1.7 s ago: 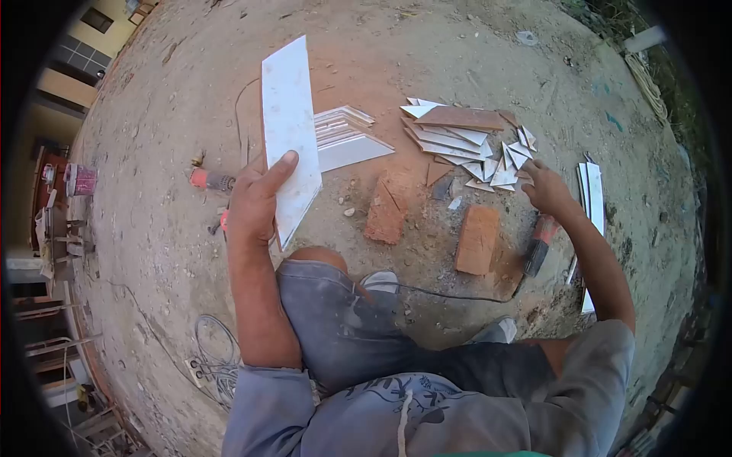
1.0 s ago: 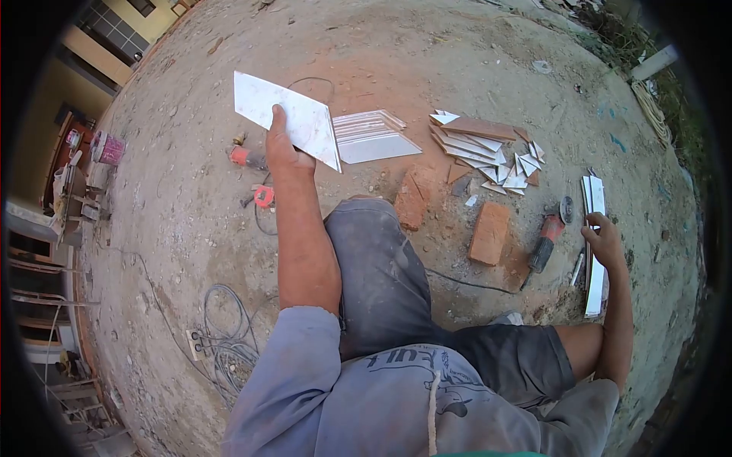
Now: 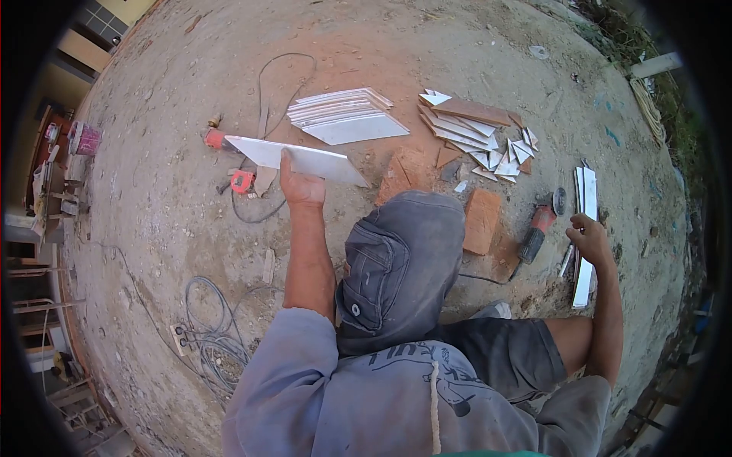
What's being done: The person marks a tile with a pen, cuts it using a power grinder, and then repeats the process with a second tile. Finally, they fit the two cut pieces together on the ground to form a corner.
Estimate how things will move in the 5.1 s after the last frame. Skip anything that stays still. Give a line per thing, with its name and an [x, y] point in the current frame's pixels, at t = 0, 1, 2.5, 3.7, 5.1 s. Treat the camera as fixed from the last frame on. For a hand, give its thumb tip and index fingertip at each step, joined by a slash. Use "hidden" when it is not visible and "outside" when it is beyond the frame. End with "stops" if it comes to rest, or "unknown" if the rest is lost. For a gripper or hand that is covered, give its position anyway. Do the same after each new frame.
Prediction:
white tile with angled ends: [300, 160] [320, 162] [358, 134] stops
left hand: [283, 153]/[293, 143] [306, 141]/[313, 152] [346, 126]/[349, 134] [538, 156]/[522, 135] [531, 195]/[524, 163]
right hand: [571, 233]/[575, 220] [569, 222]/[573, 211] [565, 209]/[568, 193] [505, 287]/[504, 271] [519, 279]/[521, 243]

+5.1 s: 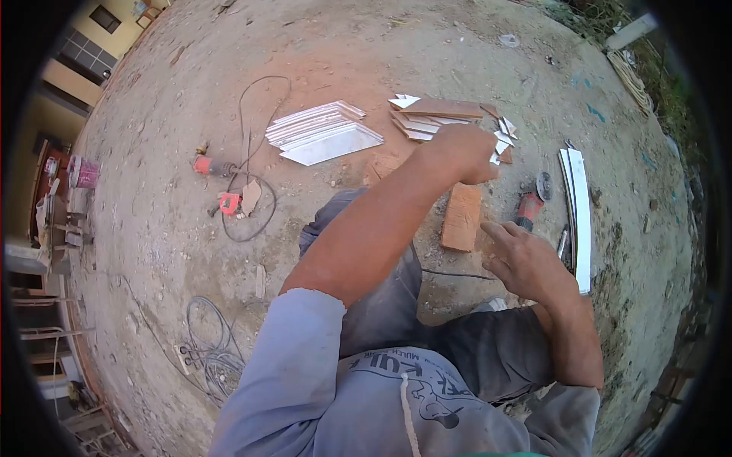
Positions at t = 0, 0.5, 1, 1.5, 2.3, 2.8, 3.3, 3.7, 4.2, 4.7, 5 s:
long white tile strip: [581, 217] [581, 217] [581, 217] [581, 217] [581, 217] [581, 217] [581, 217] [586, 219] [581, 222] [591, 221] [600, 177]
left hand: [492, 177]/[484, 147] [495, 202]/[486, 176] [495, 205]/[484, 183] [494, 207]/[485, 181] [492, 205]/[486, 179] [494, 200]/[495, 168] [493, 214]/[500, 179] [488, 198]/[486, 168] [503, 200]/[499, 174] [503, 195]/[506, 158] [528, 191]/[556, 124]
right hand: [490, 267]/[488, 229] [482, 263]/[479, 224] [480, 265]/[479, 227] [481, 265]/[479, 227] [480, 264]/[478, 226] [483, 260]/[481, 233] [604, 212]/[611, 200] [576, 252]/[593, 253] [576, 259]/[589, 253] [589, 236]/[591, 249] [625, 175]/[601, 192]

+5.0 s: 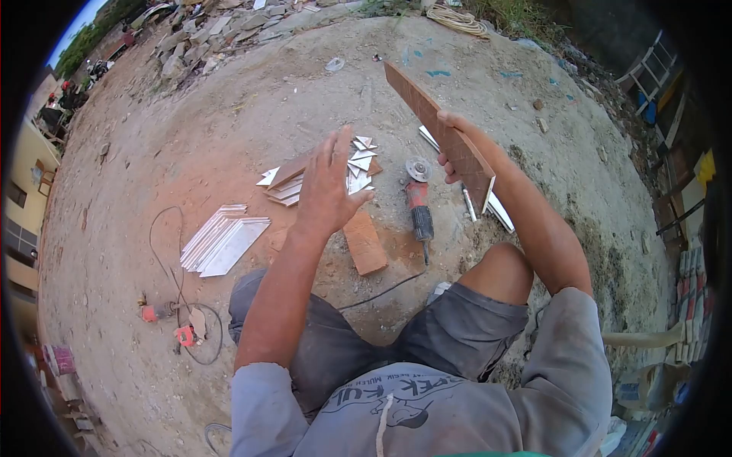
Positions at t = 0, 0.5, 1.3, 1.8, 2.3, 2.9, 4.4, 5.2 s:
long white tile strip: [440, 131] [326, 156] [268, 180] [273, 173] [271, 168] [274, 177] [279, 157] [276, 170]
left hand: [368, 196]/[348, 131] [328, 181]/[290, 125] [242, 154]/[259, 134] [253, 150]/[278, 138] [242, 153]/[276, 143] [223, 154]/[268, 123] [232, 156]/[248, 136] [228, 152]/[262, 143]
right hand: [440, 117]/[440, 145] [315, 139]/[308, 187] [302, 266]/[315, 202] [294, 142]/[288, 109] [244, 102]/[215, 76] [310, 194]/[316, 187] [293, 251]/[299, 197] [291, 254]/[306, 194]

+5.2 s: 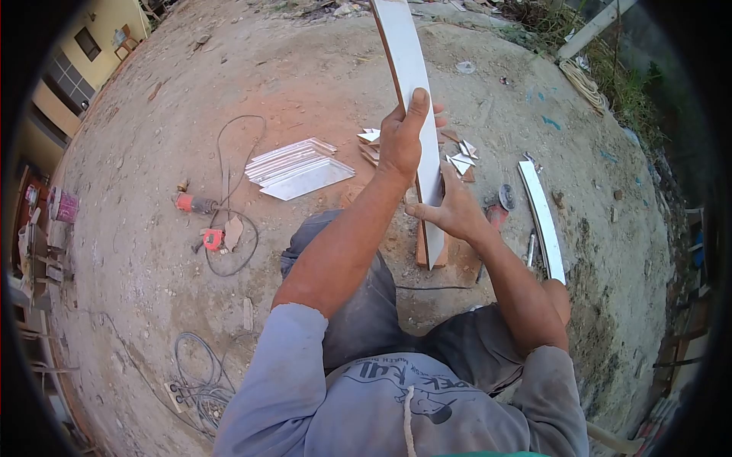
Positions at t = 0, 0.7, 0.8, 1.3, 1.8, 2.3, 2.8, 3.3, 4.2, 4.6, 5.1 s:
long white tile strip: [421, 131] [438, 139] [441, 144] [417, 129] [411, 125] [340, 204] [365, 226] [366, 224] [364, 221] [368, 219] [362, 221]
brown-backed pointed tile piece: [409, 139] [409, 139] [409, 139] [409, 139] [409, 139] [409, 139] [409, 139] [409, 139] [409, 139] [399, 140] [422, 148]
left hand: [419, 90]/[433, 102] [453, 103]/[458, 114] [472, 121]/[453, 118] [451, 146]/[397, 81] [423, 140]/[404, 66] [362, 217]/[366, 170] [383, 239]/[396, 202] [378, 233]/[394, 201] [385, 232]/[385, 198] stops
right hand: [406, 211]/[436, 167] [416, 211]/[444, 187] [414, 204]/[443, 185] [393, 182]/[416, 169] [398, 231]/[408, 207] [424, 273]/[427, 262] [432, 298]/[443, 287] [434, 305]/[443, 296] [419, 154]/[423, 136] [412, 146]/[408, 129] [417, 157]/[435, 150]

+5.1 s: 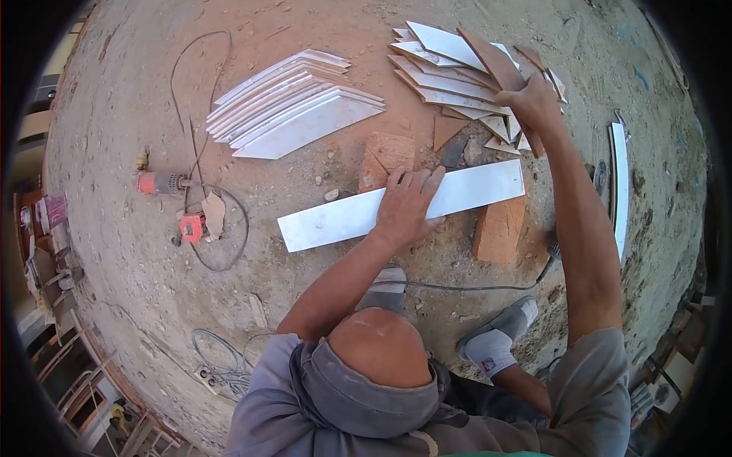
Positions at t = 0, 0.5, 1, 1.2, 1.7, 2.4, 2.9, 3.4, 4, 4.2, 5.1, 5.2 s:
long white tile strip: [403, 203] [408, 206] [413, 206] [416, 208] [421, 204] [431, 201] stops
brown-backed pointed tile piece: [507, 82] [517, 229] [504, 235] [482, 217] [469, 200] [462, 187] stops
left hand: [440, 220]/[440, 169] [441, 219]/[443, 169] [441, 222]/[446, 171] [450, 211]/[446, 165] [451, 222]/[452, 192] [439, 227]/[440, 180] [431, 221]/[438, 177] [436, 221]/[442, 177] [439, 223]/[442, 177] [440, 222]/[444, 176] stops
right hand: [501, 102]/[527, 91] [503, 229]/[532, 241] [497, 233]/[524, 248] [479, 210]/[496, 227] [480, 197]/[487, 211] [482, 203]/[478, 207] [484, 203]/[480, 209] [487, 203]/[481, 208] [494, 201]/[494, 208] [494, 199]/[492, 208] [532, 170]/[530, 156] [525, 169]/[519, 152]

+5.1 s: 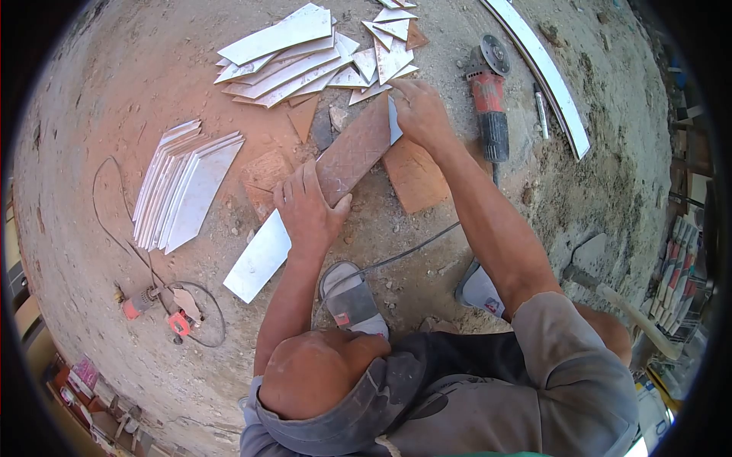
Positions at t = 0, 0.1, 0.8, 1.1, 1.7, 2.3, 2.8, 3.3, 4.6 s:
left hand: [345, 199]/[313, 161] [342, 199]/[312, 162] [340, 199]/[313, 160] [350, 189]/[321, 149] stops
right hand: [400, 96]/[393, 84] [395, 100]/[382, 87] [393, 105]/[386, 88] [394, 103]/[387, 88] [398, 103]/[385, 90] [385, 135]/[396, 112] [395, 158]/[414, 130] [432, 163]/[447, 142] [393, 99]/[384, 87]

